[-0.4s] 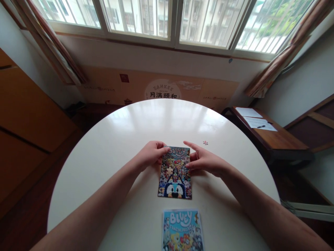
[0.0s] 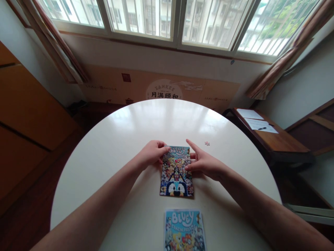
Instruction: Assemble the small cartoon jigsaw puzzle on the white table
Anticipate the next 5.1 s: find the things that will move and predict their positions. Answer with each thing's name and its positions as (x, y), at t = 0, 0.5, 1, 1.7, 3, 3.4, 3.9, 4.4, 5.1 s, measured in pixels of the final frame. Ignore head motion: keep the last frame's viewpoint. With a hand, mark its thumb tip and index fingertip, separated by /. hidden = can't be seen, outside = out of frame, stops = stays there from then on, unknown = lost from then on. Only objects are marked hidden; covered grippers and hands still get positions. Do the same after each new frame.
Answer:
left hand: (171, 148)/(169, 153) (180, 163)/(182, 164) (179, 164)/(182, 164) (180, 166)/(181, 167) (179, 167)/(181, 168) (181, 169)/(182, 169) stops
right hand: (185, 170)/(188, 141) (186, 167)/(191, 142) (189, 171)/(195, 150) (185, 169)/(193, 149) (185, 171)/(189, 149) (185, 172)/(189, 150) (197, 180)/(187, 177) (198, 185)/(185, 178) (195, 186)/(184, 179)

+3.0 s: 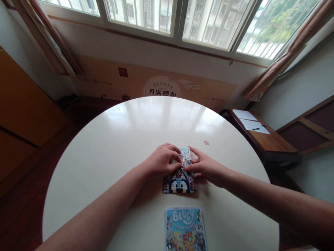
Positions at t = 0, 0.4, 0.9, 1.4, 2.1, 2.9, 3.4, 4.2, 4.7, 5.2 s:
left hand: (180, 166)/(181, 166) (181, 167)/(182, 167) (181, 166)/(182, 167) (182, 166)/(182, 167) (184, 166)/(183, 166) (182, 169)/(183, 168) (183, 164)/(184, 166) (169, 141)/(171, 142) (164, 141)/(164, 142) (166, 141)/(165, 142)
right hand: (185, 169)/(189, 148) (186, 170)/(189, 148) (198, 178)/(187, 175) (198, 183)/(186, 176) (195, 184)/(184, 178) (197, 184)/(185, 178) (197, 182)/(187, 176) (196, 167)/(193, 145) (173, 171)/(174, 151) (175, 169)/(175, 149)

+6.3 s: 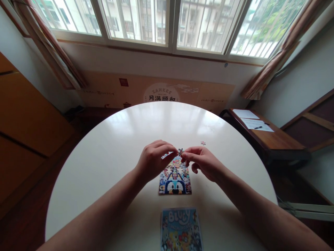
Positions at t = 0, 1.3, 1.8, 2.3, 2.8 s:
small jigsaw piece: (181, 151) (179, 159) (181, 167) (187, 165) (189, 165)
left hand: (178, 153)/(177, 155) (178, 160)/(179, 161) (183, 166)/(181, 167) (176, 155)/(178, 152) (181, 165)/(180, 152)
right hand: (181, 157)/(182, 160) (185, 166)/(182, 166) (185, 172)/(182, 174) (188, 170)/(187, 169) (189, 168)/(188, 168)

